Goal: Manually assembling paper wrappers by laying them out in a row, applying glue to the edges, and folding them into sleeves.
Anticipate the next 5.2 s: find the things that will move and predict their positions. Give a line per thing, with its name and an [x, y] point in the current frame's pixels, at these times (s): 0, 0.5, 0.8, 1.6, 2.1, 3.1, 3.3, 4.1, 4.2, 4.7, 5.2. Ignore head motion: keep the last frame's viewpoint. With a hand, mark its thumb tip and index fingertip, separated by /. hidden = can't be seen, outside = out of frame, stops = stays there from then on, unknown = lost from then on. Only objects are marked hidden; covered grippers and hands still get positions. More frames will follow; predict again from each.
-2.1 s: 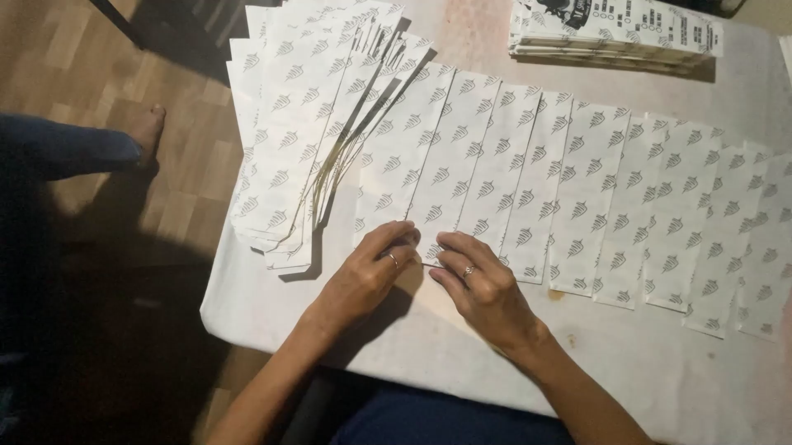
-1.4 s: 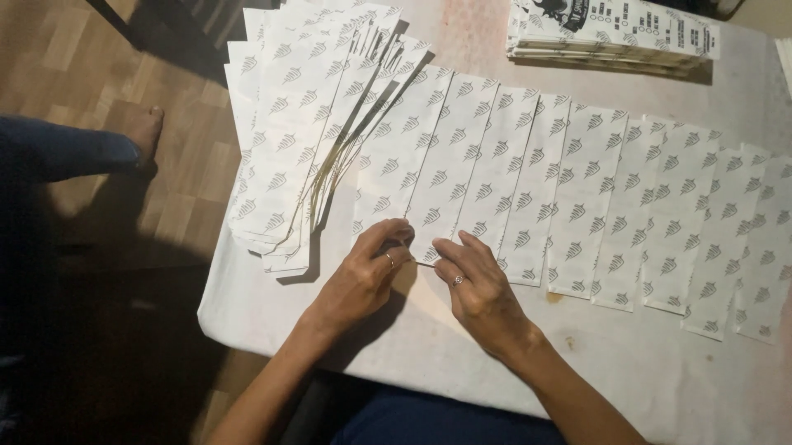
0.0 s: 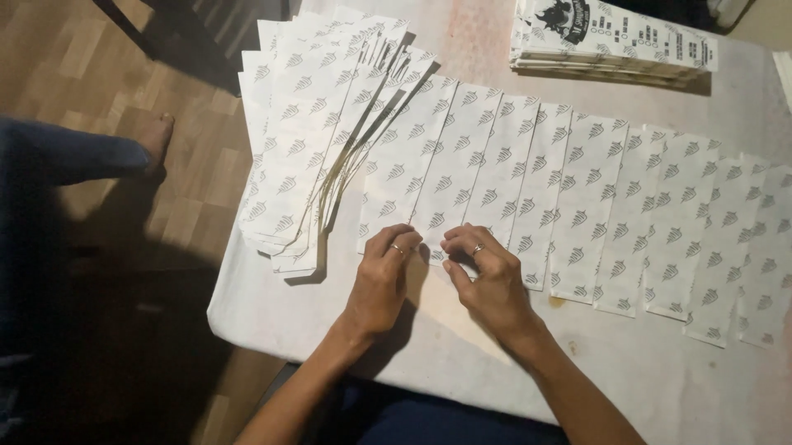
batch of printed paper sleeves: [578, 213] [578, 213] [578, 213] [578, 213] [578, 213] [578, 213] [578, 213] [578, 213] [578, 213] [578, 213] [564, 202]
left hand: [409, 253]/[417, 244] [361, 256]/[368, 244] [362, 255]/[361, 252] [365, 243]/[354, 241] [360, 238]/[356, 238] [381, 252]/[383, 239] [416, 254]/[416, 246] [504, 369]/[509, 374] [496, 375]/[501, 378] [439, 211]/[428, 168] [521, 204]/[484, 155]
right hand: [445, 262]/[444, 252] [388, 263]/[390, 251] [387, 262]/[389, 253] [392, 253]/[397, 244] [392, 247]/[388, 236] [457, 274]/[460, 256] [578, 307]/[587, 289] [622, 428]/[632, 419] [659, 442]/[655, 427] [785, 306]/outside [632, 224]/[685, 198]

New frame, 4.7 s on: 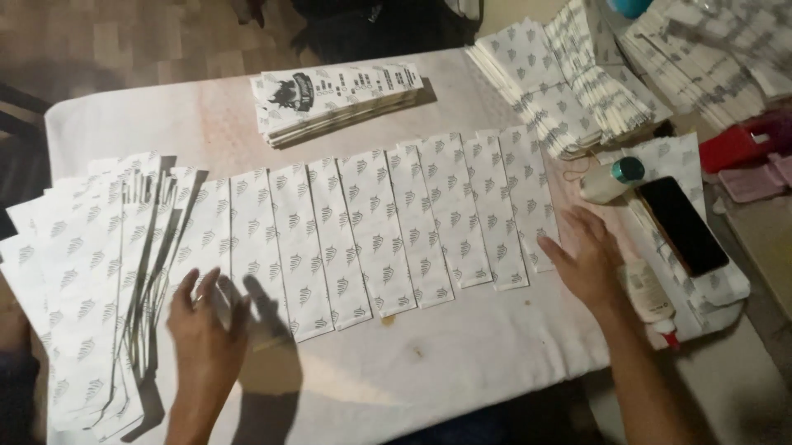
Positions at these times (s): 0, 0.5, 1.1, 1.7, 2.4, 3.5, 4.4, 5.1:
batch of printed paper sleeves: [369, 235] [358, 239] [351, 218] [333, 225] [350, 225] [374, 261] [376, 265] [374, 271]
left hand: [247, 302]/[219, 271] [326, 256]/[274, 232] [361, 239]/[314, 225] [275, 234]/[302, 214] [340, 234]/[328, 215] [328, 276]/[286, 231] [328, 282]/[304, 242] [327, 279]/[302, 244]
right hand: [544, 240]/[562, 212] [402, 237]/[434, 197] [358, 254]/[387, 223] [381, 248]/[383, 234] [393, 262]/[407, 228] [493, 244]/[469, 211] [480, 242]/[479, 238] [481, 256]/[480, 249]

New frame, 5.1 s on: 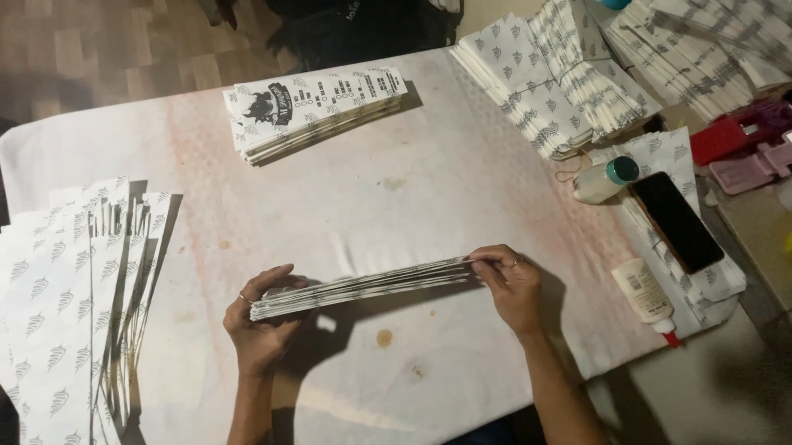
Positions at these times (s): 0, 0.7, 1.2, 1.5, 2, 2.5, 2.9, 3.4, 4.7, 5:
batch of printed paper sleeves: [365, 288] [364, 287] [362, 287] [362, 287] [363, 286] [365, 281] [366, 284] [362, 285] [369, 357] outside
left hand: [316, 303]/[286, 268] [311, 301]/[285, 268] [311, 297]/[286, 267] [309, 295]/[286, 266] [316, 298]/[292, 263] [315, 296]/[292, 262] [318, 298]/[292, 263] [315, 297]/[293, 262] [259, 379]/[196, 294] outside
right hand: [475, 265]/[473, 258] [464, 253]/[459, 250] [471, 275]/[470, 266] [474, 269]/[471, 268] [469, 274]/[479, 258] [465, 281]/[473, 257] [480, 271]/[479, 266] [471, 275]/[466, 265] [474, 341]/[485, 287] outside/[513, 429]

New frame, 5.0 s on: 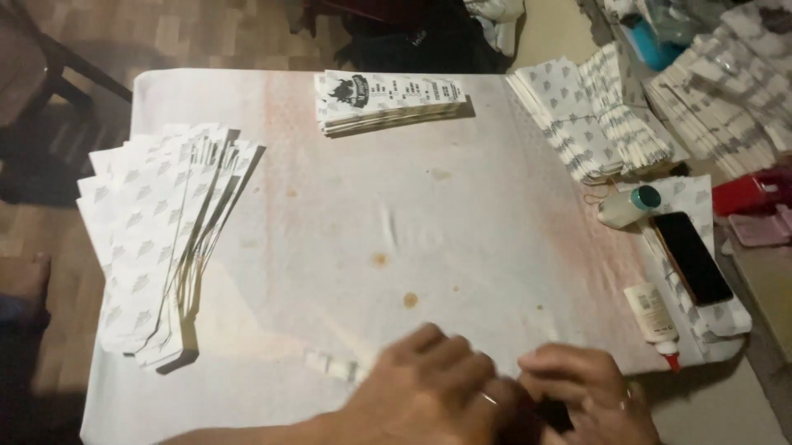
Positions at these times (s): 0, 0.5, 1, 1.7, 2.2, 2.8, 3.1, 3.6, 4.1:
batch of printed paper sleeves: [340, 366] hidden hidden [404, 240] [412, 238] [396, 81] [392, 95] stops
left hand: [523, 390]/[491, 398] [505, 423]/[474, 423] [493, 407]/[462, 404] [325, 244]/[299, 219] [336, 240]/[337, 213] [326, 91]/[332, 86] [329, 123]/[339, 117] [197, 161]/[196, 160] [197, 257]/[183, 224]
right hand: [510, 418]/[528, 361] [528, 428]/[513, 422] [538, 402]/[486, 379] [486, 248]/[486, 238] [482, 247]/[480, 235] [463, 72]/[457, 73] [467, 95]/[446, 93] [477, 137]/[482, 131] [479, 222]/[476, 220]

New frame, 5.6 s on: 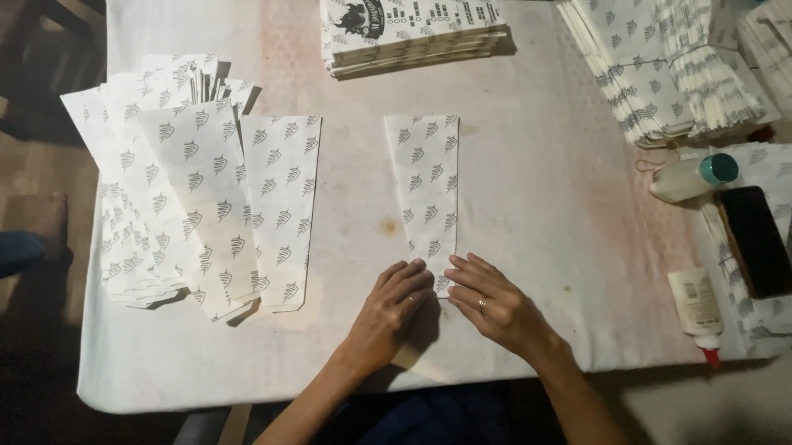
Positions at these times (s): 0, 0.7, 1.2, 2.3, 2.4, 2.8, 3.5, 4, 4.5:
tapered white paper sleeve: [426, 198] [427, 197] [426, 196] [566, 184] [569, 181] [586, 184] stops
tapered white paper sleeve: [283, 206] [283, 206] [283, 206] [472, 189] [477, 189] [481, 199] [474, 198] [477, 199] [537, 184]
left hand: [424, 300]/[434, 285] [416, 302]/[431, 282] [415, 303]/[429, 284] [492, 265]/[504, 233] [472, 264]/[483, 237] [467, 306]/[472, 290] [461, 298]/[469, 289] [464, 290]/[475, 275] [527, 266]/[540, 247]
right hand: [449, 299]/[447, 289] [454, 288]/[457, 289] [448, 294]/[447, 282] [569, 270]/[566, 251] [541, 279]/[538, 261] [488, 302]/[489, 284] [488, 292]/[489, 295] [496, 289]/[491, 278] [594, 264]/[597, 243]

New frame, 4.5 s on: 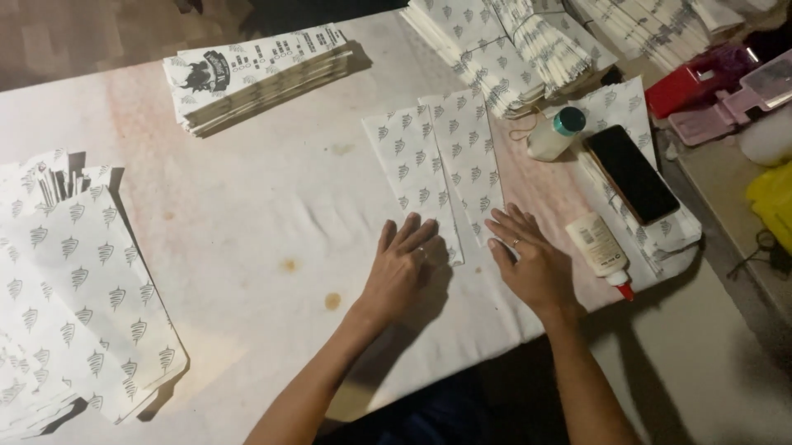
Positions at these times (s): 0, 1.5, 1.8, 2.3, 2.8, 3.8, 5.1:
tapered white paper sleeve: [417, 183] [432, 177] [432, 174] [436, 172] [435, 173] [426, 179] [426, 179]
left hand: [434, 262]/[440, 240] [456, 260]/[465, 229] [456, 258]/[467, 228] [460, 255]/[472, 227] [461, 255]/[474, 230] [269, 273]/[267, 236] [369, 314]/[374, 307]
right hand: [489, 242]/[486, 221] [510, 235]/[502, 215] [498, 237]/[494, 215] [501, 237]/[497, 214] [502, 238]/[498, 215] [504, 239]/[504, 216] [387, 317]/[385, 301]

